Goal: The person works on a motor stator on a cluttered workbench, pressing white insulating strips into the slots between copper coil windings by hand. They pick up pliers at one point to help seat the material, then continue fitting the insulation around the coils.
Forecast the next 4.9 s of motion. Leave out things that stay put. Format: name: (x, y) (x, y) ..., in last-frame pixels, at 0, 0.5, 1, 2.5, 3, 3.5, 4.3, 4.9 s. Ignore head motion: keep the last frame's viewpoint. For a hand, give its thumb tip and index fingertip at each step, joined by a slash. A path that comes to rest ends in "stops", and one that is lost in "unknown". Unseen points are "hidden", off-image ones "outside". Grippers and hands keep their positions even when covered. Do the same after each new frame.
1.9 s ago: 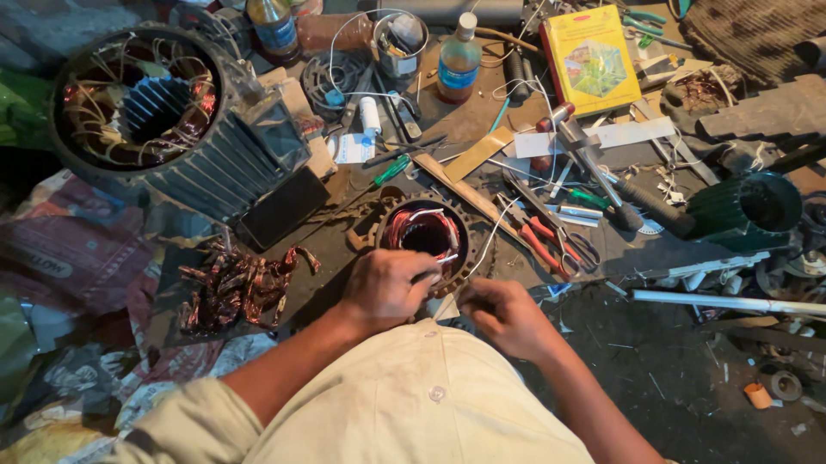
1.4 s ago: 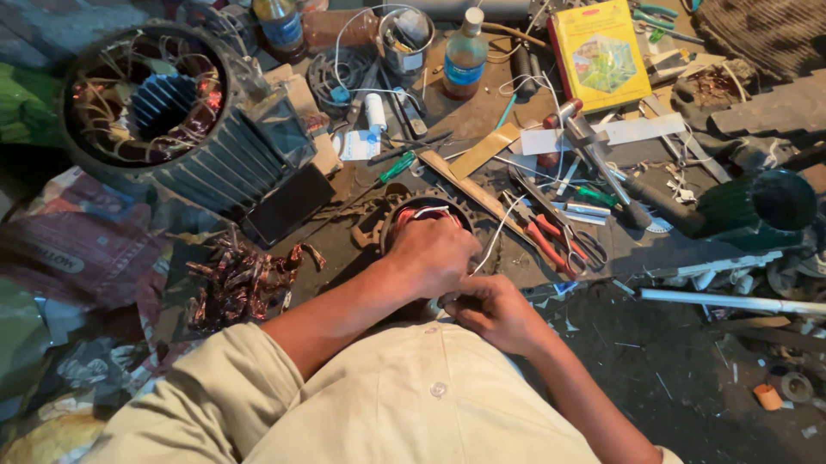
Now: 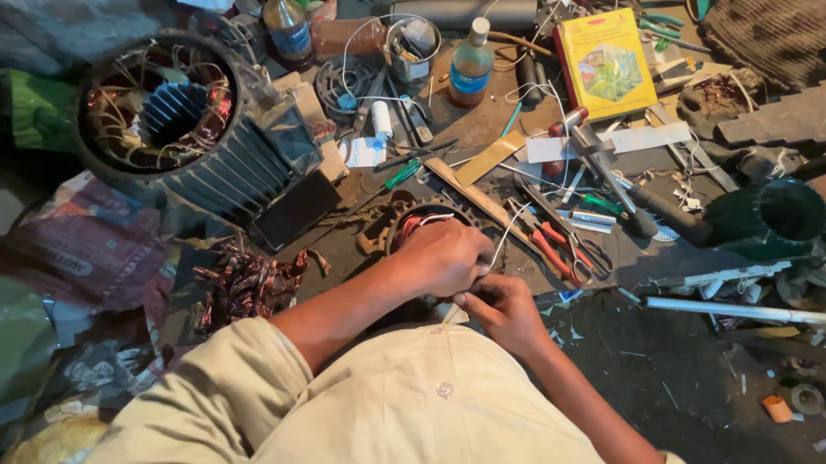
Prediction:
left hand: (482, 267)/(480, 262) (443, 292)/(444, 290) (478, 274)/(471, 259) (441, 282)/(450, 273) (435, 280)/(451, 277) (446, 290)/(457, 282) (455, 287)/(464, 282) (449, 287)/(456, 273)
right hand: (461, 298)/(461, 300) (478, 280)/(476, 268) (446, 319)/(443, 310) (480, 310)/(481, 306) (485, 314)/(475, 309) (490, 305)/(490, 306) (502, 309)/(505, 314) (486, 323)/(497, 330)

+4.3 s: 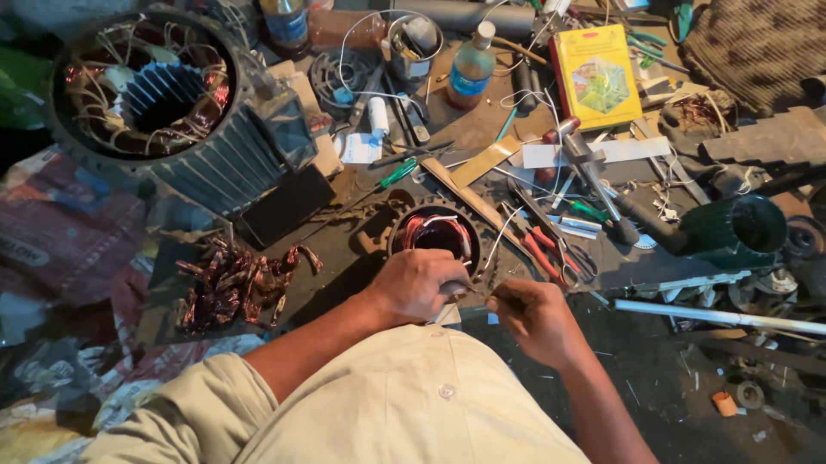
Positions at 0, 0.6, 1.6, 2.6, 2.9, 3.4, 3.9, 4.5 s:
thin flat metal scraper blade: (574, 223) (574, 223) (574, 223) (574, 223) (574, 223) (562, 206) (550, 192) (552, 214)
thin copper lead wire: (475, 298) hidden hidden (466, 277) (517, 260) hidden hidden hidden
left hand: (451, 288)/(460, 283) (445, 288)/(454, 274) (456, 274)/(467, 265) (450, 271)/(463, 265) (453, 277)/(460, 269) (493, 239)/(485, 230) (405, 311)/(400, 296) (438, 291)/(431, 276)
right hand: (494, 311)/(496, 315) (480, 324)/(489, 331) (486, 282)/(485, 277) (478, 285)/(470, 275) (558, 265)/(559, 264) (568, 231)/(566, 218) (543, 221)/(542, 209) (548, 242)/(543, 230)

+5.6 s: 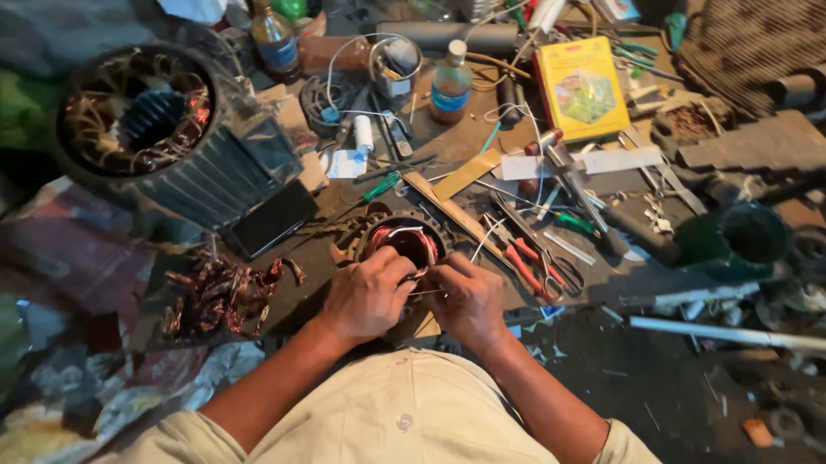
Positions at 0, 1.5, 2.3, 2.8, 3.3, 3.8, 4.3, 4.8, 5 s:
thin flat metal scraper blade: hidden hidden hidden (491, 317) (480, 311) (400, 310) (395, 325) (391, 339) (390, 345)
thin copper lead wire: (425, 291) (439, 307) hidden hidden hidden (388, 323) hidden hidden hidden
left hand: (412, 284)/(411, 273) (423, 312)/(427, 305) (425, 302)/(430, 297) (430, 320)/(430, 313) (406, 354)/(404, 348) (411, 355)/(401, 352) (367, 344)/(387, 340) (393, 371)/(390, 370) (397, 376)/(390, 378)
right hand: (424, 285)/(426, 277) (439, 343)/(444, 320) (450, 338)/(462, 339) (505, 316)/(487, 296) (493, 315)/(480, 325) (426, 321)/(421, 311) (419, 322)/(424, 315) (426, 326)/(407, 317) (419, 328)/(411, 322)

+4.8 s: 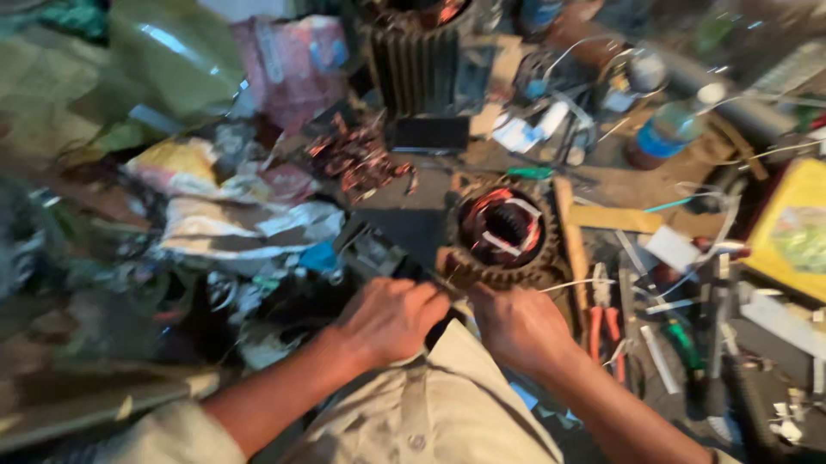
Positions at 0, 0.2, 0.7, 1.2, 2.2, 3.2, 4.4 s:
thin flat metal scraper blade: (452, 289) (448, 291) (515, 297) (575, 304) (581, 310) (609, 317) (609, 317)
thin copper lead wire: hidden hidden (453, 281) (445, 292) (432, 310) hidden hidden
left hand: (432, 314)/(430, 312) (432, 320)/(426, 316) (445, 318)/(439, 315) (435, 325)/(432, 326) (453, 247)/(459, 253) (482, 255)/(498, 257) (438, 217)/(444, 213)
right hand: (485, 308)/(475, 289) (478, 303)/(476, 294) (491, 298)/(491, 293) (575, 333)/(577, 326) (577, 329)/(589, 325) (491, 295)/(495, 288) (430, 293)/(449, 288)

